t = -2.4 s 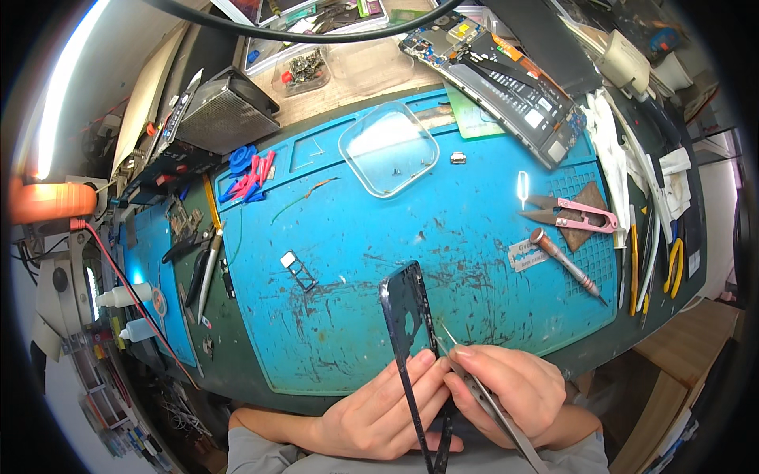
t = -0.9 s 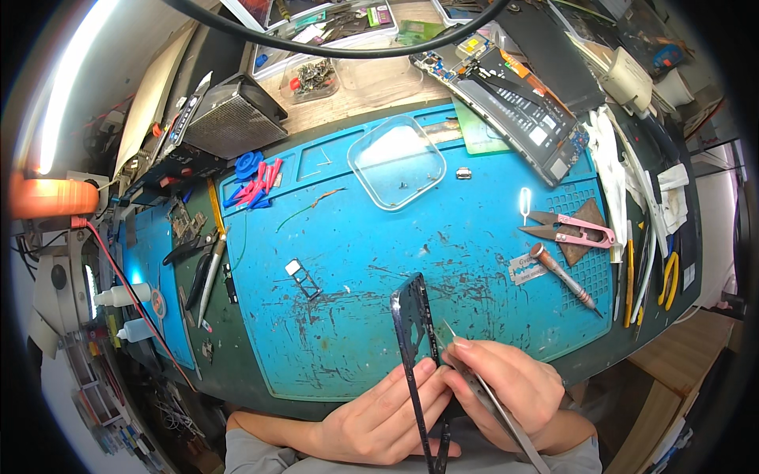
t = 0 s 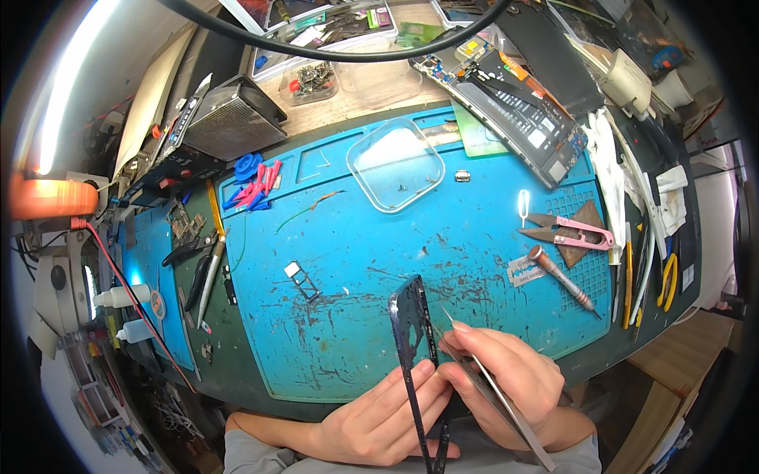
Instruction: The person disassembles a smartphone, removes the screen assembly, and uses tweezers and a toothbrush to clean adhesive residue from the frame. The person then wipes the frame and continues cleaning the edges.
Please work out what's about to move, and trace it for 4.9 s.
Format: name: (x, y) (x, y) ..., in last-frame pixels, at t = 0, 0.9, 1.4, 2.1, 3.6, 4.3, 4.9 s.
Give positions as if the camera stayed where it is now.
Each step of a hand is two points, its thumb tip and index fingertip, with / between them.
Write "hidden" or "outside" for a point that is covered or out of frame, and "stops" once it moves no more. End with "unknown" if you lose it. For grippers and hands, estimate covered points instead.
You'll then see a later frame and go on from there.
dark phone frame: (423, 369) (425, 368) (426, 368) (425, 368) (410, 357) stops
metal tweezers: (498, 391) (494, 391) (497, 392) (499, 392) (549, 302) stops
left hand: (457, 443)/(437, 388) (458, 441)/(438, 387) (458, 442)/(439, 384) (457, 442)/(439, 382) (369, 432)/(394, 382) stops
right hand: (441, 363)/(457, 327) (442, 360)/(454, 328) (445, 355)/(454, 326) (449, 356)/(461, 326) (455, 319)/(459, 298) stops

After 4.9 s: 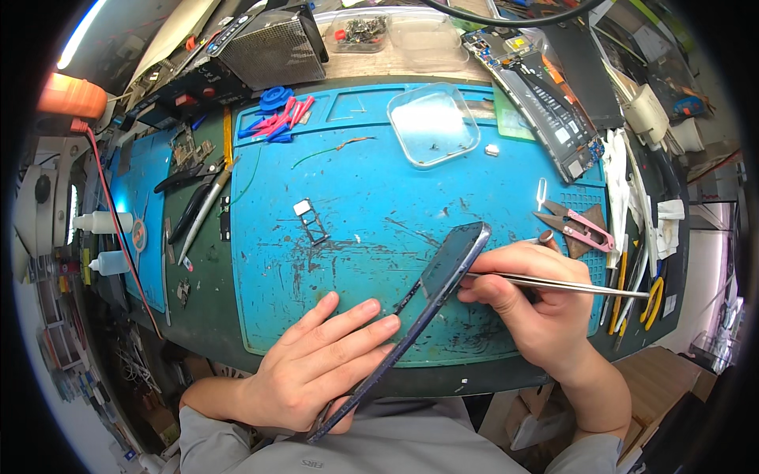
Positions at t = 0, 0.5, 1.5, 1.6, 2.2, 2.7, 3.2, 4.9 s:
dark phone frame: (409, 320) (406, 316) (391, 288) (395, 308) (367, 330) stops
metal tweezers: (555, 284) (559, 283) (538, 313) stops
white and gray toothbrush: hidden hidden (635, 196) (625, 166) (528, 290) (359, 409) (299, 412) (300, 415)
small translucent squeeze bottle: (111, 263) (111, 263) (111, 263) (111, 263) (111, 263) (153, 326) (186, 380) (180, 336)
left hand: (358, 400)/(382, 349) (346, 382)/(377, 345) (314, 308)/(307, 255) (326, 315)/(318, 270) (129, 283)/(100, 279) (172, 319)/(139, 293) (190, 367)/(179, 358) (181, 342)/(158, 325)
right hand: (467, 287)/(468, 268) (459, 289)/(463, 274) (640, 237)/(655, 217) (637, 223)/(648, 202) (669, 235)/(671, 216) (395, 427)/(365, 393) (340, 418)/(311, 387) (347, 418)/(312, 389)

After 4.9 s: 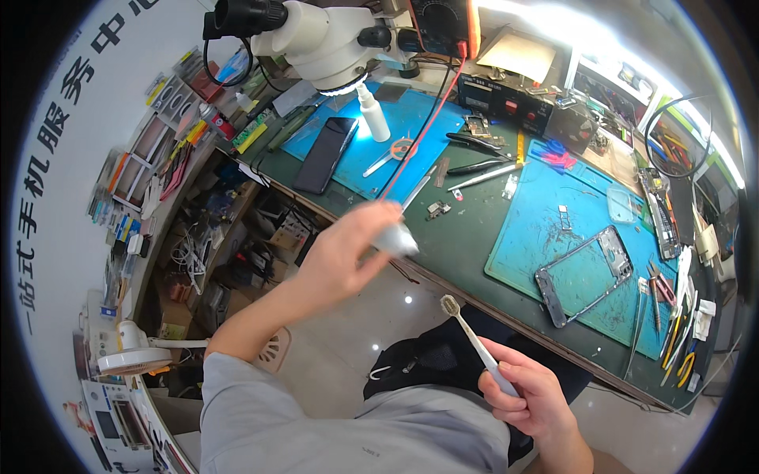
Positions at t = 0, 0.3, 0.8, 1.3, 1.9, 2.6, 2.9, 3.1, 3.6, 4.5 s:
dark phone frame: (584, 276) (584, 276) (584, 276) (599, 285) (577, 270) stops
white and gray toothbrush: (479, 346) (480, 350) (594, 362) (622, 365) (617, 328) (606, 329) (610, 328) (610, 328) (590, 336) (610, 327)
small translucent squeeze bottle: (395, 238) (349, 146) stops
left hand: (384, 245)/(395, 214) (360, 154)/(340, 128) (519, 323)/(498, 229) (549, 318)/(581, 252) (542, 279)/(539, 229) (543, 285)/(547, 242) stops
right hand: (504, 367)/(473, 341) (506, 372)/(476, 346) (599, 400)/(593, 363) (611, 401)/(628, 373) (613, 366)/(624, 340) (605, 368)/(614, 339) (606, 370)/(615, 339) (609, 368)/(619, 336) (600, 373)/(606, 343) (609, 364)/(619, 336)

